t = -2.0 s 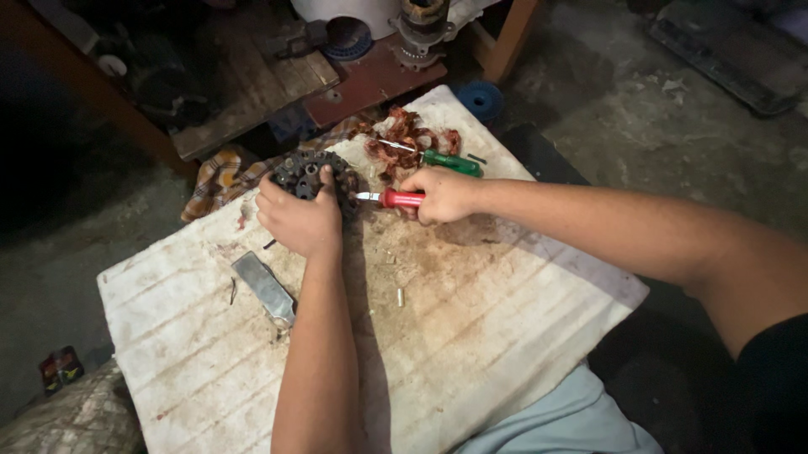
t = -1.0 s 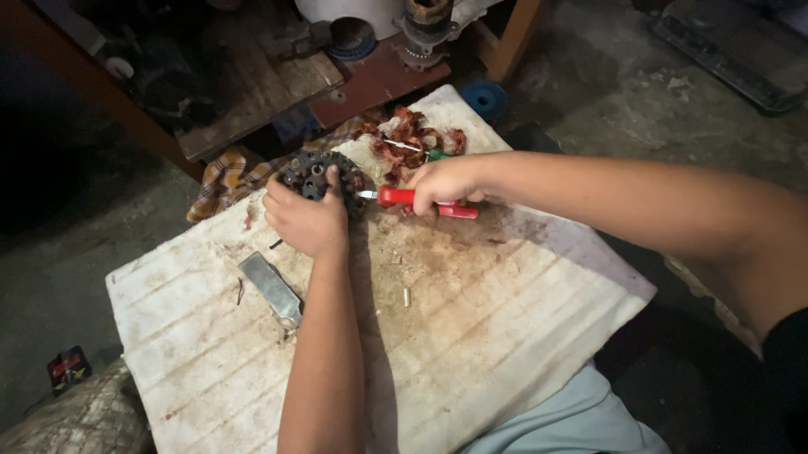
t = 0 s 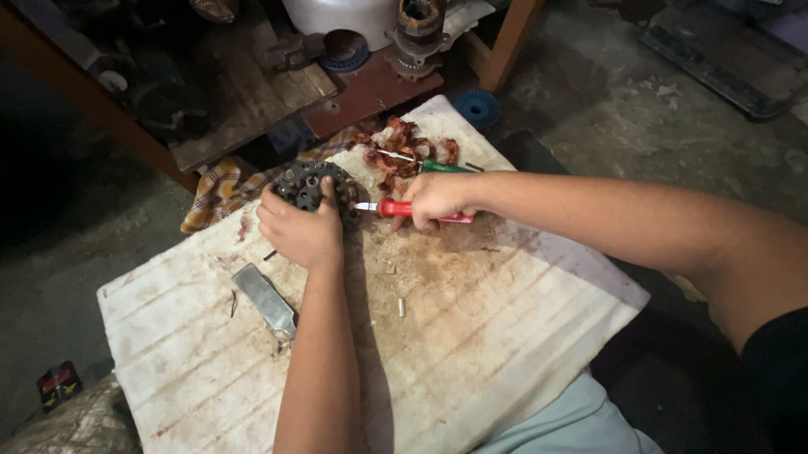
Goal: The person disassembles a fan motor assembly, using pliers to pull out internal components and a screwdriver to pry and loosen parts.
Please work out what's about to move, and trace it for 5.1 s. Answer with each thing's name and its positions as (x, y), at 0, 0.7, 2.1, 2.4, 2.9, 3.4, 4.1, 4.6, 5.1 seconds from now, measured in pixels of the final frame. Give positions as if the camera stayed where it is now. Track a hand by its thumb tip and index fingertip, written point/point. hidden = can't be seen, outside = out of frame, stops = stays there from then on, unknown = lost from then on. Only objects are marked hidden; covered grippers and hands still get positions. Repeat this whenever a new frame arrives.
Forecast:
right hand: (432, 229)/(400, 234) (442, 233)/(398, 229) (429, 218)/(421, 202) (428, 226)/(416, 205) (431, 234)/(405, 230) (435, 235)/(411, 233) (400, 226)/(407, 184) (426, 224)/(422, 216) (424, 231)/(417, 240)

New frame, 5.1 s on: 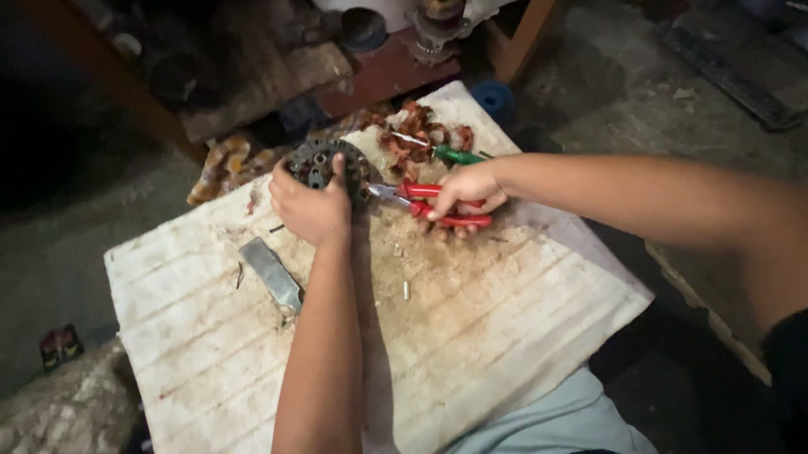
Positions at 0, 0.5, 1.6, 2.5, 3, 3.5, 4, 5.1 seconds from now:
red-handled cutting pliers: (423, 202) (421, 192) (415, 195) (415, 193) (416, 195) (414, 192) (408, 185) (408, 193)
right hand: (436, 217)/(428, 226) (437, 220)/(420, 213) (413, 215)/(430, 217) (402, 221)/(434, 203) (422, 216)/(431, 200) (447, 218)/(416, 216) (413, 209)/(424, 187) (396, 197)/(409, 191)

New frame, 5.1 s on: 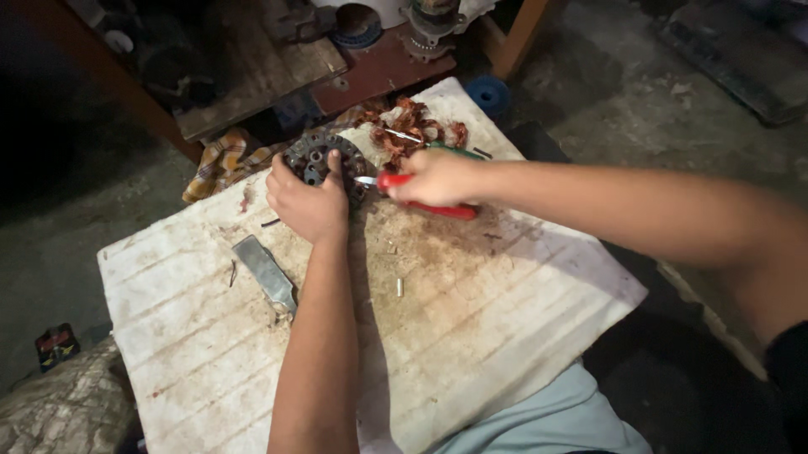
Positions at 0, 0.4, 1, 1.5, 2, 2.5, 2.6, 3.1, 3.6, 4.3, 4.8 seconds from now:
red-handled cutting pliers: (404, 188) (410, 194) (408, 190) (409, 191) (406, 194) (412, 238) stops
green-handled screwdriver: (436, 146) (436, 146) (436, 146) (436, 146) (436, 146) (436, 146) (436, 146) (442, 152) (463, 161) (425, 195) (420, 196)
right hand: (391, 193)/(405, 186) (396, 199)/(413, 202) (399, 198)/(414, 208) (418, 213)/(421, 192) (406, 217)/(413, 189) (420, 264)/(410, 224) (417, 253)/(414, 212) (442, 160)/(451, 135) (469, 171)/(469, 147) (433, 203)/(429, 182) (419, 206)/(419, 192)

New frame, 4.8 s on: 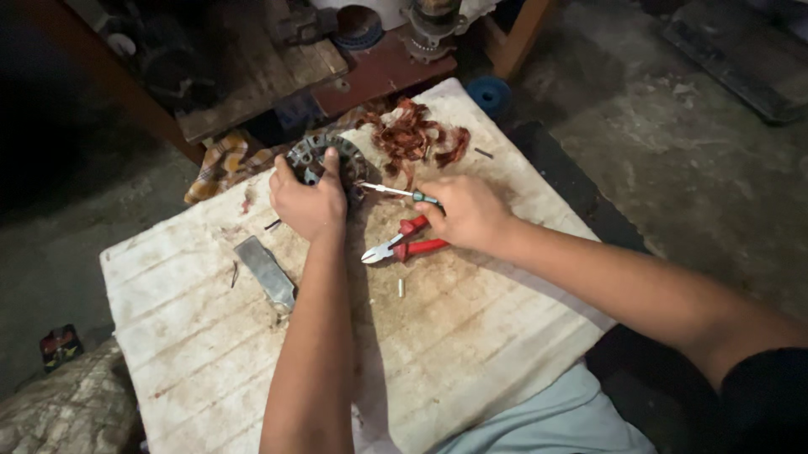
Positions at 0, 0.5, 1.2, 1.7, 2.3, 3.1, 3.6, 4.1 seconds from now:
round metal fan motor stator: (327, 168) (319, 168) (339, 176) stops
red-handled cutting pliers: (413, 238) (413, 238) (413, 238) (413, 238) (404, 237) (407, 236) (432, 211) (430, 214)
green-handled screwdriver: (417, 197) (413, 193) (410, 205) (458, 126) (461, 150) stops
left hand: (334, 153)/(278, 158) (316, 151)/(284, 156) (346, 162)/(308, 154) (348, 164)/(297, 153) (350, 168)/(308, 159) (346, 166)/(300, 150) (345, 169)/(306, 150) (349, 171)/(308, 153)
right hand: (417, 207)/(417, 192) (410, 202)/(412, 193) (404, 210)/(415, 196) (458, 141)/(468, 128) (412, 266)/(397, 230) (425, 273)/(405, 220) (465, 230)/(440, 229) (468, 231)/(423, 238)

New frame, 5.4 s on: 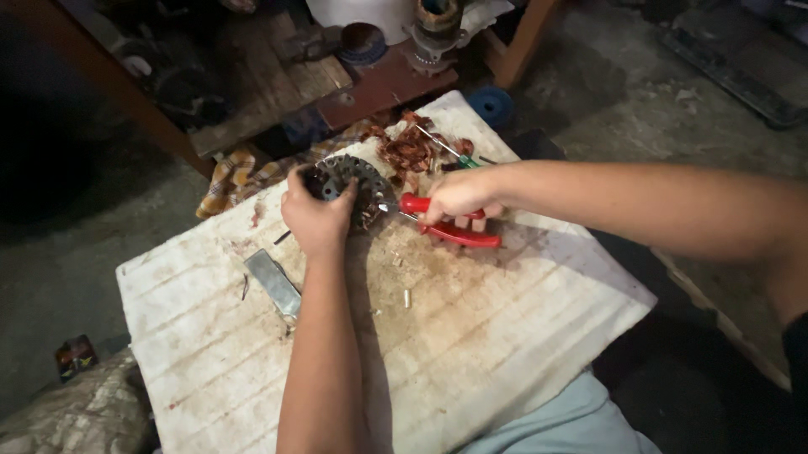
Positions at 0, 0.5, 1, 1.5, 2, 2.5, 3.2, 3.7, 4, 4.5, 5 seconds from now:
red-handled cutting pliers: (432, 217) (430, 222) (429, 225) (425, 223) (424, 233) (427, 212) (430, 213) (426, 210) (427, 215) (426, 211) (428, 207)
right hand: (425, 216)/(426, 225) (425, 224)/(419, 219) (422, 234)/(429, 229) (428, 224)/(417, 227) (427, 250)/(416, 248) (425, 234)/(429, 242) (448, 237)/(433, 235) (435, 231)/(412, 216) (421, 254)/(445, 248) (426, 234)/(443, 231) (414, 242)/(426, 203)

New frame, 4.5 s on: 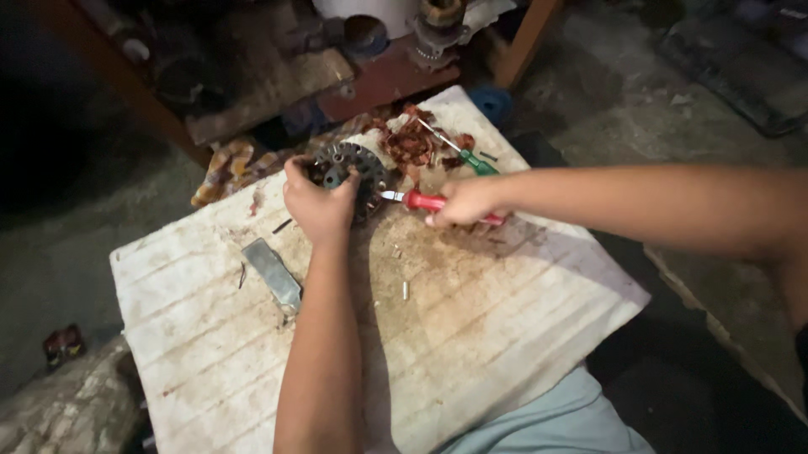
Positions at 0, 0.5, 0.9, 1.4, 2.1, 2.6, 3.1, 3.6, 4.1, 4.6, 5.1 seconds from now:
right hand: (433, 226)/(449, 224) (420, 234)/(433, 195) (449, 222)/(458, 202) (452, 225)/(435, 196) (439, 214)/(423, 212) (434, 211)/(435, 187) (433, 239)/(454, 225) (447, 221)/(463, 214) (441, 224)/(450, 225) (445, 224)/(459, 225) (447, 226)/(461, 210)

